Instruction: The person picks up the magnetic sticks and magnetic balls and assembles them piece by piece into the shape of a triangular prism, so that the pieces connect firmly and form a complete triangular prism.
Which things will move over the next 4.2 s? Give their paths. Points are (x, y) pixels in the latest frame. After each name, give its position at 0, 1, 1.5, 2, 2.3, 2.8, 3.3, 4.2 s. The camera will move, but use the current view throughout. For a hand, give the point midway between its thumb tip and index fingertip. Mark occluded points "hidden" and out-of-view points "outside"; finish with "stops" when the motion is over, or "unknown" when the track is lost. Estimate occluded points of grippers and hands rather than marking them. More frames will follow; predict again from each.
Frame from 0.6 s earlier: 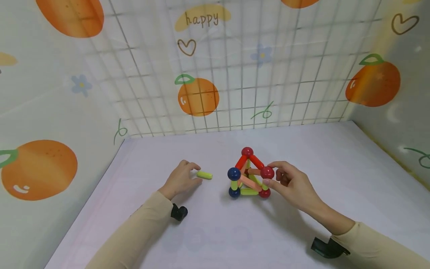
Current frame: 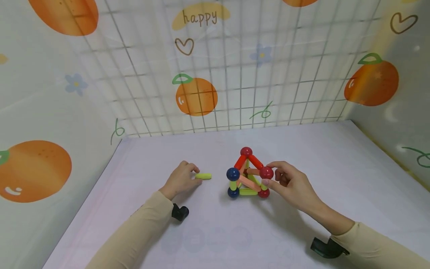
yellow-green magnetic stick: (203, 176) (220, 162) (246, 166) (251, 172) stops
left hand: (198, 178) (215, 168) (239, 171) (243, 175) stops

